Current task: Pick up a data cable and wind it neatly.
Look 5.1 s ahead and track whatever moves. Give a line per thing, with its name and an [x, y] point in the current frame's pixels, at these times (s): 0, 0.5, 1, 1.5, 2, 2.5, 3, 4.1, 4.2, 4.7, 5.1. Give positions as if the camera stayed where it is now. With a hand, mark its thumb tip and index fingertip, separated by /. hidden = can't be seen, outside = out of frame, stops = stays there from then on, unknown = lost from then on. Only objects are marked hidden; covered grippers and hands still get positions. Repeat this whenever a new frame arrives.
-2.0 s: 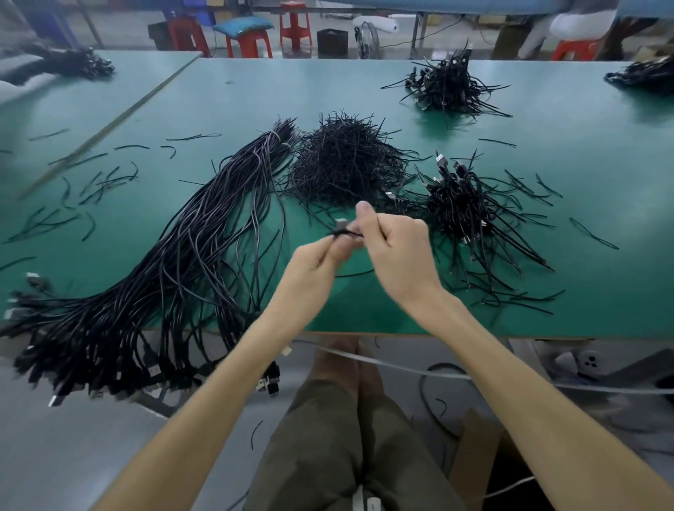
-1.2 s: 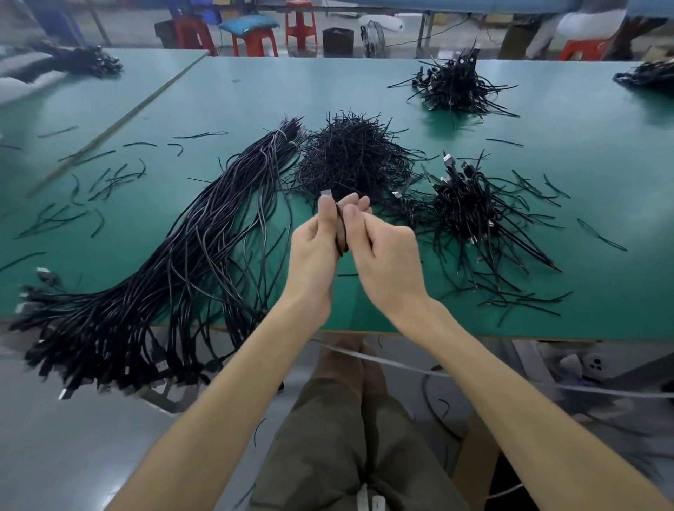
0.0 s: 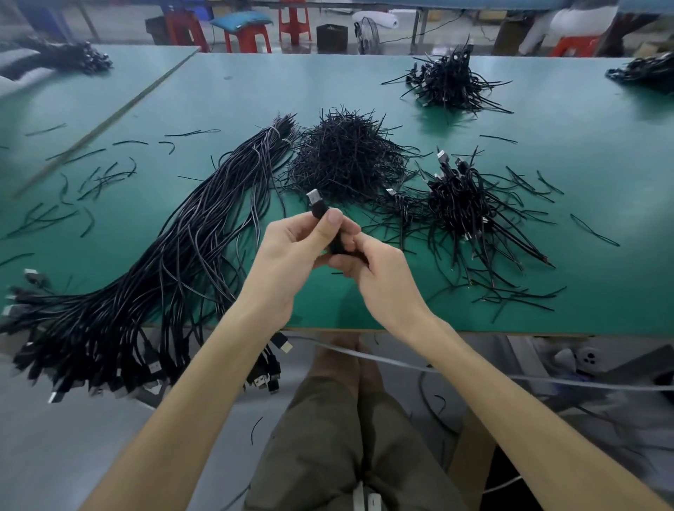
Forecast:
black USB data cable: [333, 236] [329, 257] [302, 301] [306, 228] [306, 233] [317, 237] [318, 236] [324, 258] [326, 257] [334, 248] [325, 248]
black twist tie: [338, 274] [338, 274] [338, 274] [338, 274] [338, 274] [338, 274] [362, 239] [329, 270] [330, 269] [337, 258] [341, 257]
left hand: [335, 214]/[352, 231] [325, 237]/[310, 279] [334, 272]/[330, 314] [304, 217]/[301, 250] [305, 219]/[306, 251] [315, 224]/[316, 257] [315, 223]/[317, 258] [329, 238]/[323, 274] [329, 237]/[332, 276] [325, 226]/[314, 272] [318, 235]/[309, 268]
right hand: [334, 255]/[324, 235] [354, 272]/[357, 274] [356, 287]/[344, 292] [370, 262]/[376, 247] [387, 264]/[390, 266] [367, 265]/[378, 257] [365, 244]/[370, 249] [326, 269]/[326, 225] [327, 266]/[323, 242] [331, 258]/[343, 263] [327, 258]/[335, 275]

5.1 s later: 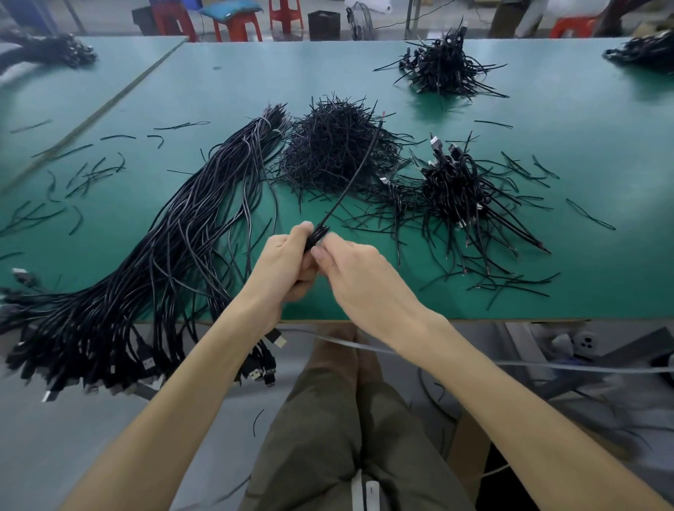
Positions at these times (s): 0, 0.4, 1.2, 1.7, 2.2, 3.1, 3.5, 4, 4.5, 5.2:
black USB data cable: [315, 238] [318, 241] [318, 224] [323, 233] [313, 217] [320, 247] [319, 246] [313, 238] [316, 230] [393, 194]
black twist tie: [320, 245] [320, 243] [320, 231] [324, 239] [323, 222] [323, 244] [321, 248] [322, 240] [322, 243] hidden
left hand: [308, 225]/[299, 259] [318, 210]/[318, 260] [290, 229]/[301, 236] [321, 244]/[319, 237] [312, 231]/[323, 200] [311, 249]/[322, 228] [326, 265]/[341, 242] [321, 251]/[316, 232] [327, 227]/[323, 250] [306, 219]/[312, 188]
right hand: [316, 248]/[325, 266] [325, 241]/[332, 272] [328, 229]/[326, 256] [328, 242]/[331, 269] [331, 223]/[333, 244] [330, 236]/[336, 266] [326, 246]/[326, 276] [329, 234]/[331, 259] [325, 244]/[332, 267] [385, 199]/[391, 191]

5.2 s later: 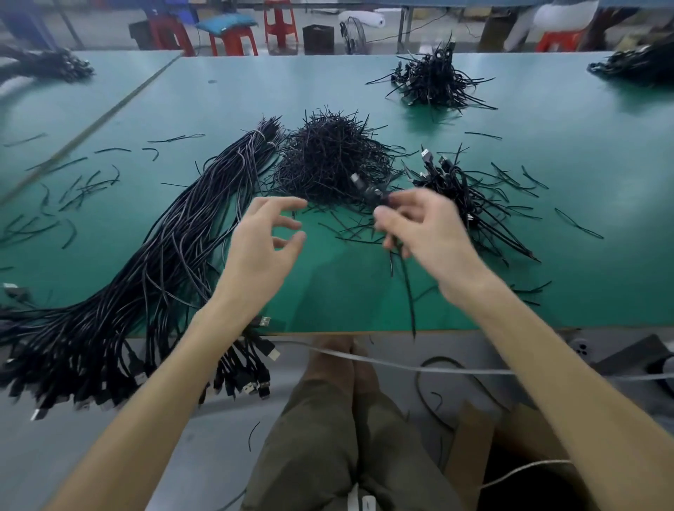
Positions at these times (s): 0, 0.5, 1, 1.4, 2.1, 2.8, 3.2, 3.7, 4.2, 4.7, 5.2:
black USB data cable: hidden hidden hidden hidden hidden hidden [345, 241] [324, 207] [315, 207] [350, 223] [315, 201]
left hand: [299, 232]/[306, 202] [249, 251]/[240, 236] [249, 246]/[243, 236] [246, 241]/[244, 243] [248, 243]/[246, 245] [327, 273]/[322, 266] [313, 240]/[321, 246] [266, 170]/[278, 172] [290, 175]/[284, 200] [341, 232]/[357, 225] [308, 179]/[317, 194]
right hand: [377, 212]/[383, 204] [429, 184]/[458, 160] [450, 196]/[478, 154] [401, 222]/[427, 170] [332, 259]/[332, 247] [326, 276]/[309, 239] [397, 218]/[373, 229] [366, 233]/[355, 243] [343, 234]/[350, 265] [370, 218]/[359, 254] [338, 233]/[348, 267]

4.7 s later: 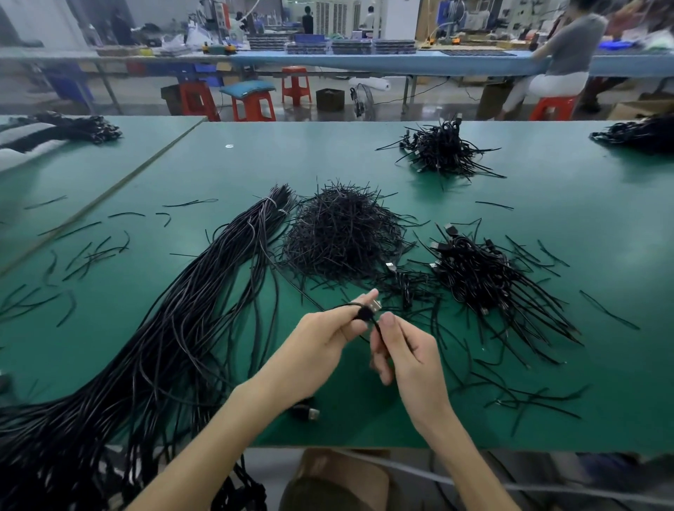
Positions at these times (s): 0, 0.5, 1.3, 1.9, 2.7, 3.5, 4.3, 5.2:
black USB data cable: [365, 314] [329, 292] [332, 308] [311, 306] [328, 311] [347, 307] [349, 329] [322, 338]
left hand: [355, 322]/[372, 312] [321, 268]/[331, 287] [332, 316]/[327, 322] [292, 269]/[296, 279] [325, 310]/[345, 312] [325, 276]/[337, 298] [337, 307]/[355, 327] [321, 327]/[316, 326]
right hand: [387, 314]/[375, 353] [352, 329]/[363, 365] [357, 334]/[365, 365] [342, 341]/[359, 370] [356, 334]/[356, 359] [344, 340]/[362, 363] [339, 347]/[352, 309] [338, 349]/[342, 355]

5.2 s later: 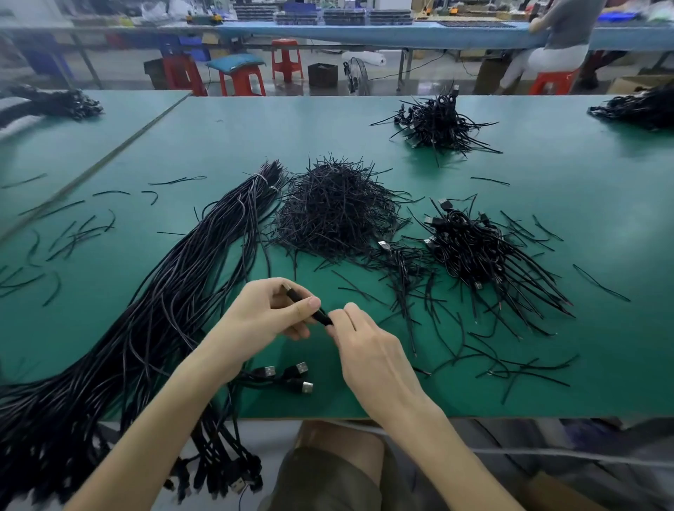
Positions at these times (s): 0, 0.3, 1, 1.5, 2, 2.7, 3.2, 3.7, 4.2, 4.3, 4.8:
black USB data cable: [316, 313] [309, 325] [320, 337] [331, 322] [330, 326] [299, 257] [290, 253] [298, 253] [301, 253] stops
black twist tie: hidden hidden hidden hidden hidden hidden hidden [325, 251] [321, 260] [319, 261] [307, 270]
left hand: [315, 302]/[310, 302] [310, 318]/[303, 317] [332, 323]/[312, 345] [327, 311]/[306, 328] [332, 312]/[329, 351] [292, 245]/[301, 272] [283, 244]/[292, 270] [288, 245]/[298, 272] [292, 248]/[300, 276] stops
right hand: [332, 324]/[337, 330] [327, 334]/[330, 339] [342, 339]/[337, 343] [325, 333]/[340, 312] [341, 328]/[344, 327] [336, 316]/[341, 288] [327, 236]/[339, 235] [329, 242]/[333, 252] [322, 262]/[327, 277] [323, 262]/[326, 276] [309, 275]/[314, 289]

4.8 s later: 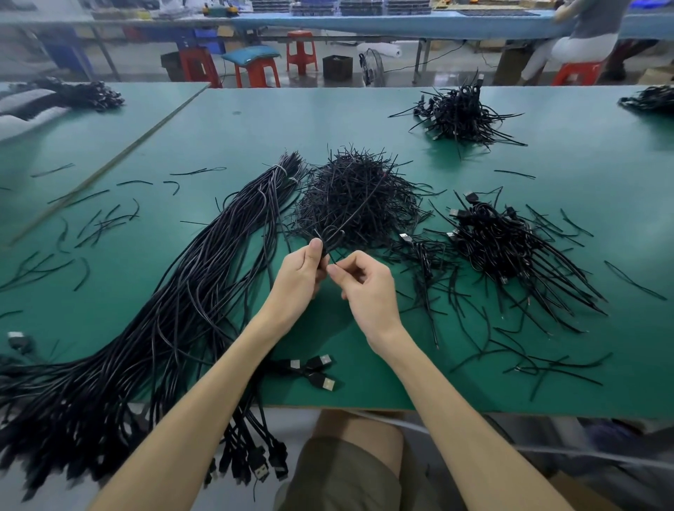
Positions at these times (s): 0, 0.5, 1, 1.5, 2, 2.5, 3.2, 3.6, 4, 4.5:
black USB data cable: [325, 247] [323, 251] [344, 258] [343, 256] [333, 260] [326, 255] [329, 254] [338, 250] [332, 251] [324, 257]
left hand: [316, 238]/[321, 269] [312, 238]/[315, 272] [330, 246]/[332, 281] [326, 244]/[355, 263] [321, 240]/[316, 280] [313, 242]/[305, 277] [319, 239]/[319, 283] [331, 250]/[342, 248] [328, 267]/[340, 255] [324, 261]/[342, 249]
right hand: [330, 266]/[336, 279] [322, 266]/[327, 278] [333, 250]/[329, 236] [329, 258]/[327, 252] [325, 265]/[335, 272] [324, 263]/[323, 285] [332, 263]/[330, 290] [339, 259]/[336, 283] stops

